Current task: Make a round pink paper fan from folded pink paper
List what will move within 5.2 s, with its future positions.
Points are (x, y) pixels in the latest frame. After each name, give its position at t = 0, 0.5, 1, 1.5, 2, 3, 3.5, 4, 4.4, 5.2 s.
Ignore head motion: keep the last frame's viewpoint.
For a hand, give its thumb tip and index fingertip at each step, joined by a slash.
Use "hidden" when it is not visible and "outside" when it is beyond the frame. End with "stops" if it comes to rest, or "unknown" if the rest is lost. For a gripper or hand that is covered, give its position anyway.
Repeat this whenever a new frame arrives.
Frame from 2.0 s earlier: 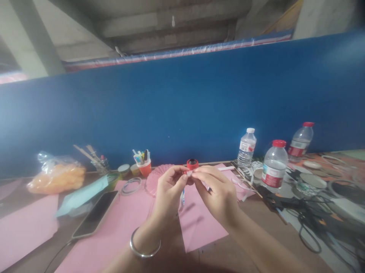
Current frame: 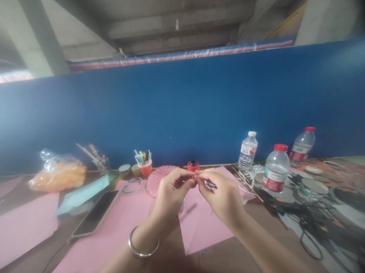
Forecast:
pleated pink paper fan with punched holes: (196, 177) (194, 179) (193, 179) (195, 177) (195, 177) (195, 177) (197, 175) (198, 174) (201, 168) (186, 155)
left hand: (194, 180)/(195, 177) (190, 185)/(195, 180) (191, 183)/(193, 179) (194, 182)/(196, 179) (193, 183)/(195, 181) (195, 182)/(195, 180) (195, 183)/(197, 182) (194, 182)/(195, 179) (193, 180)/(191, 179) (193, 180)/(187, 179)
right hand: (203, 179)/(197, 179) (201, 184)/(197, 187) (202, 182)/(197, 184) (201, 179)/(196, 182) (201, 180)/(196, 183) (201, 180)/(197, 182) (201, 181)/(197, 184) (202, 180)/(196, 181) (202, 184)/(194, 184) (202, 181)/(194, 180)

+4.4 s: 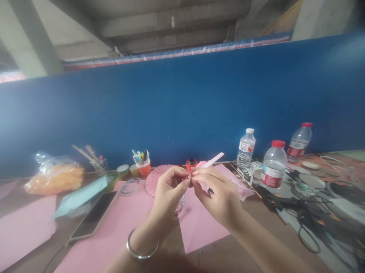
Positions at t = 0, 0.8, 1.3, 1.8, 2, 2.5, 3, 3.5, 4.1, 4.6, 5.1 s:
pleated pink paper fan with punched holes: (198, 167) (183, 154) (184, 154) (184, 153) (185, 154) (185, 154) (198, 158) (181, 164) (159, 157) (187, 169) (194, 173)
white tape backing strip: hidden (191, 144) (193, 145) (194, 144) (195, 145) (195, 145) (199, 177) (214, 159) (227, 157) hidden hidden
left hand: (190, 179)/(189, 178) (190, 179)/(184, 178) (191, 181)/(185, 180) (192, 183)/(187, 182) (192, 182)/(187, 182) (193, 181)/(187, 180) (191, 180)/(187, 176) (167, 166)/(166, 166) (143, 161)/(141, 161) (165, 168)/(165, 166) (174, 166)/(176, 165)
right hand: (199, 182)/(191, 183) (199, 179)/(192, 179) (198, 179)/(192, 182) (198, 180)/(192, 182) (200, 180)/(194, 183) (201, 182)/(195, 185) (208, 179)/(207, 183) (232, 158)/(232, 160) (239, 159)/(240, 162) (197, 173)/(198, 160) (205, 163)/(204, 161)

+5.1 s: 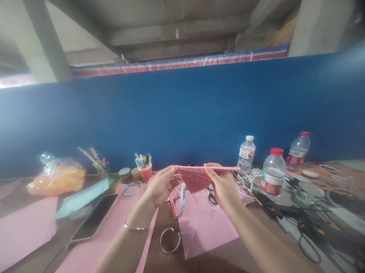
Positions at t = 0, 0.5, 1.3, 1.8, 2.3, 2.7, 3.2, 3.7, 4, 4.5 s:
pleated pink paper fan with punched holes: (197, 177) (201, 176) (196, 182) (194, 183) (192, 185) (194, 194) (198, 207) (193, 208) (193, 220) (191, 219)
left hand: (177, 170)/(180, 168) (182, 193)/(185, 187) (157, 167)/(157, 168) (163, 166)/(163, 161) (172, 175)/(172, 173) (174, 180)/(174, 177) (183, 190)/(183, 185) (183, 177)/(177, 171) (185, 185)/(179, 179) (189, 188)/(185, 182)
right hand: (207, 168)/(206, 166) (222, 160)/(221, 159) (222, 162)/(220, 157) (221, 161)/(220, 157) (220, 161)/(218, 157) (219, 166)/(216, 160) (212, 176)/(207, 168) (205, 174)/(201, 171) (201, 184)/(199, 184) (202, 183)/(199, 182)

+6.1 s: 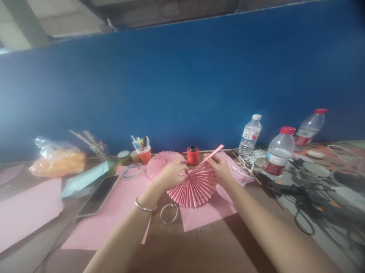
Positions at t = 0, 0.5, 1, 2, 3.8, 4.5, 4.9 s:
pleated pink paper fan with punched holes: (192, 185) (192, 184) (194, 186) (199, 191) (198, 190) stops
left hand: (185, 174)/(189, 176) (185, 177)/(189, 175) (188, 178)/(193, 179) (191, 183)/(189, 187) unknown

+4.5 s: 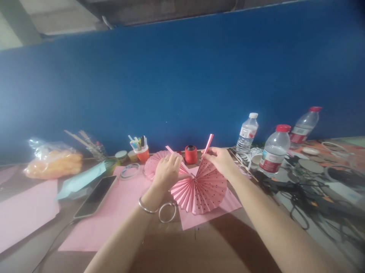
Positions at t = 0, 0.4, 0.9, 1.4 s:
left hand: (189, 173)/(181, 161) (188, 171)/(173, 159) (188, 172)/(182, 156) (180, 161)/(184, 154)

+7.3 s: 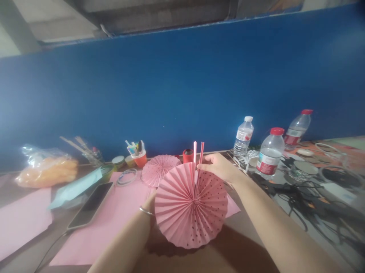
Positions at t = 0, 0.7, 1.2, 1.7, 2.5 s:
pleated pink paper fan with punched holes: (192, 202) (192, 205) (192, 203) (190, 200) (181, 229)
right hand: (197, 165)/(193, 163) (195, 166)/(194, 166) (195, 165)/(193, 165) (195, 165)/(194, 165) (182, 187)/(181, 186)

